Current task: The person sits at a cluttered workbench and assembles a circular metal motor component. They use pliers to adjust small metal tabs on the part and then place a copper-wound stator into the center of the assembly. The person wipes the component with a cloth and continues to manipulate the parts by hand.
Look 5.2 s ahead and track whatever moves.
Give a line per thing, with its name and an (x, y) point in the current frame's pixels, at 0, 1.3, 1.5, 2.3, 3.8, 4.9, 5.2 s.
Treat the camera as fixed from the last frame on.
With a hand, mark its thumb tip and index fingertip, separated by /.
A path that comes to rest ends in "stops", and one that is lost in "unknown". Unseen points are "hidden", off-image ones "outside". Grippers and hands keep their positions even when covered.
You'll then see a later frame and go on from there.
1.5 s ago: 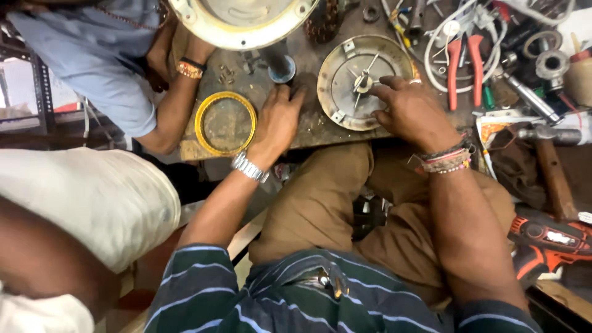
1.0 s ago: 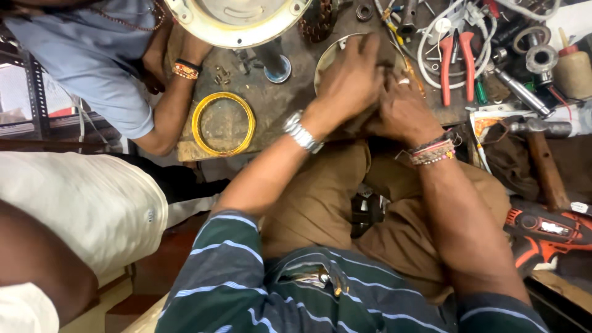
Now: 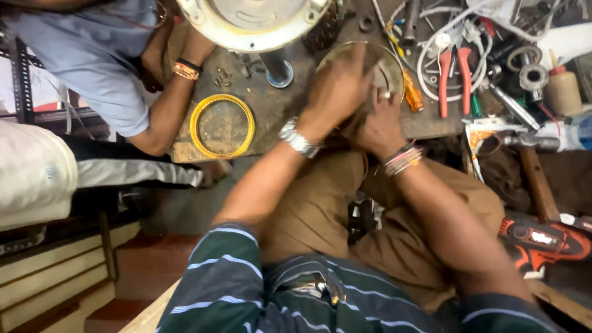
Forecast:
dark brown cloth rag: (363, 79) (379, 76) (361, 70) (382, 78) (371, 73) (295, 114) (300, 120)
left hand: (373, 68)/(361, 35) (377, 76)/(376, 67) (384, 73)/(371, 56) (371, 81)/(384, 59) (366, 71)/(366, 32) (283, 107)/(268, 92) (291, 112)/(279, 97)
right hand: (347, 125)/(353, 100) (345, 127)/(356, 91) (335, 113)/(344, 84) (358, 138)/(362, 102) (337, 132)/(344, 94) (501, 51)/(417, 29) (503, 54)/(420, 26)

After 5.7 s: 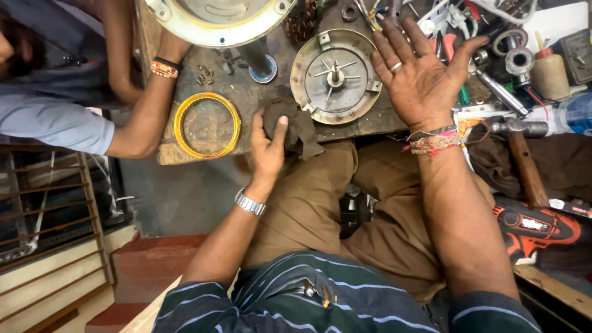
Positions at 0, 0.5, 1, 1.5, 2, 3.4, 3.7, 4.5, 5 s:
small round metal motor cover: (336, 77) (347, 79) (342, 80) (352, 80) (343, 91) (343, 67) (346, 79) (347, 71) (343, 79)
dark brown cloth rag: (292, 127) (314, 85) (342, 61) (318, 93) (289, 112) (356, 33) (376, 41) (365, 68) (262, 111)
metal bearing puller with cross handle: (335, 76) (346, 75) (346, 77) (346, 79) (342, 84) stops
left hand: (284, 119)/(271, 106) (326, 93)/(317, 60) (354, 67)/(352, 47) (328, 81)/(311, 44) (285, 98)/(272, 78) (360, 62)/(357, 45) (358, 59)/(372, 5) (368, 60)/(348, 51) (275, 106)/(256, 77)
right hand: (487, 43)/(404, 20) (337, 139)/(331, 103) (326, 126)/(335, 105) (360, 120)/(361, 88) (397, 77)/(389, 70) (331, 110)/(330, 87) (338, 130)/(348, 99) (324, 119)/(333, 96) (347, 133)/(346, 93)

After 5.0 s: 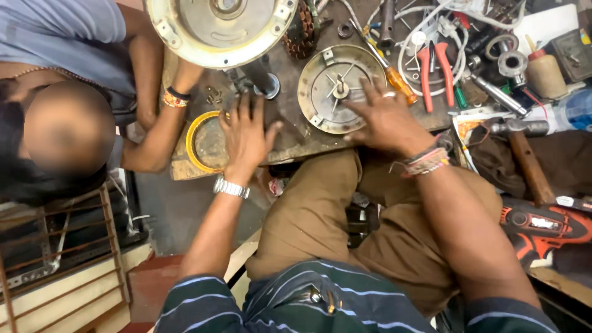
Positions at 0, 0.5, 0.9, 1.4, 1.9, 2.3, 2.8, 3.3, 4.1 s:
metal bearing puller with cross handle: (340, 89) (344, 91) (346, 93) (349, 94) (343, 90) (330, 89) (333, 90) (340, 86) (359, 62)
left hand: (278, 119)/(259, 94) (349, 84)/(340, 80) (359, 75)/(349, 64) (342, 87)/(337, 86) (341, 77)/(326, 83) (292, 91)/(297, 95) (327, 101)/(333, 107) (342, 98)/(354, 109) (345, 95)/(370, 109)
right hand: (350, 141)/(346, 102) (335, 148)/(334, 110) (337, 125)/(340, 106) (340, 140)/(338, 112) (338, 140)/(340, 107) (377, 73)/(384, 60) (329, 107)/(338, 82) (333, 101)/(344, 78) (351, 77)/(359, 66)

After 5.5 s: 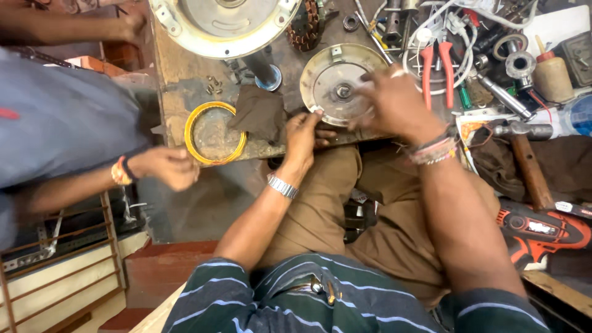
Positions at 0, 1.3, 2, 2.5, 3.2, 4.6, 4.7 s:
small round metal motor cover: (343, 86) (386, 74) (360, 117) (362, 119) (352, 124) stops
small steel ring bearing: (351, 22) (351, 22) (351, 22) (322, 50) (286, 85) (364, 47) (364, 47)
left hand: (317, 109)/(322, 116) (290, 114)/(284, 108) (366, 49)/(360, 26) (356, 25)/(355, 10) (274, 83)/(284, 88) (311, 89)/(311, 84) (305, 93)/(303, 87)
right hand: (355, 126)/(355, 93) (400, 111)/(402, 94) (353, 165)/(345, 144) (353, 160)/(345, 138) (349, 157)/(342, 137) (353, 149)/(346, 131) (352, 149)/(345, 131)

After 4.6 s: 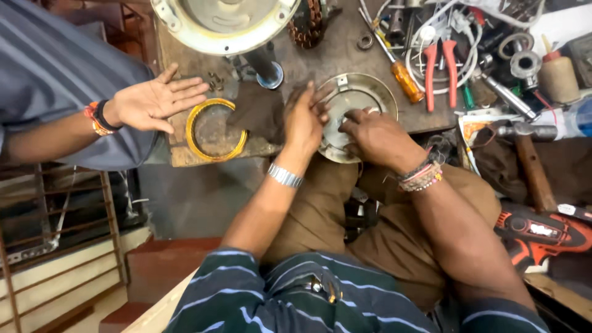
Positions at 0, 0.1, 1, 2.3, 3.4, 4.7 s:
dark brown cloth rag: (257, 111) (257, 111) (318, 104) hidden hidden (380, 105)
left hand: (311, 88)/(311, 83) (305, 91)/(304, 86) (326, 117)/(319, 99) (302, 26)/(298, 28) (301, 26)/(293, 22) (345, 123)/(342, 100)
right hand: (352, 148)/(345, 130) (351, 148)/(344, 130) (330, 122)/(331, 90) (360, 103)/(362, 79) (360, 98)/(359, 86) (385, 115)/(368, 87)

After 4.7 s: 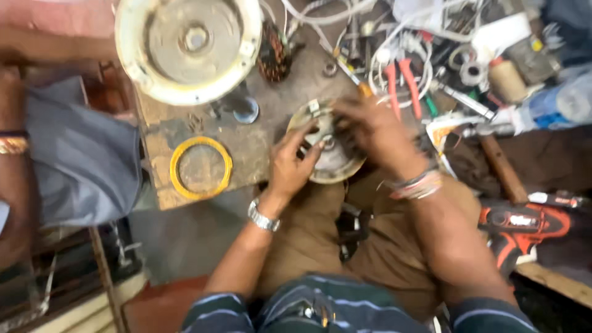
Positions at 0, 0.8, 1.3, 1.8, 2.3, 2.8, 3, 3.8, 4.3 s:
dark brown cloth rag: (348, 125) (441, 110) stops
left hand: (319, 145)/(312, 124) (288, 148)/(273, 134) (271, 137)/(259, 125) (272, 138)/(256, 122) (270, 136)/(251, 121) (272, 140)/(251, 125) (272, 142)/(252, 127) (280, 135)/(271, 127) (264, 45)/(251, 41)
right hand: (355, 132)/(335, 109) (381, 114)/(378, 102) (371, 121)/(367, 101) (340, 293)/(287, 295) outside/(387, 303) (354, 225)/(309, 158) (364, 211)/(367, 163) (418, 186)/(418, 115) (424, 209)/(422, 138)

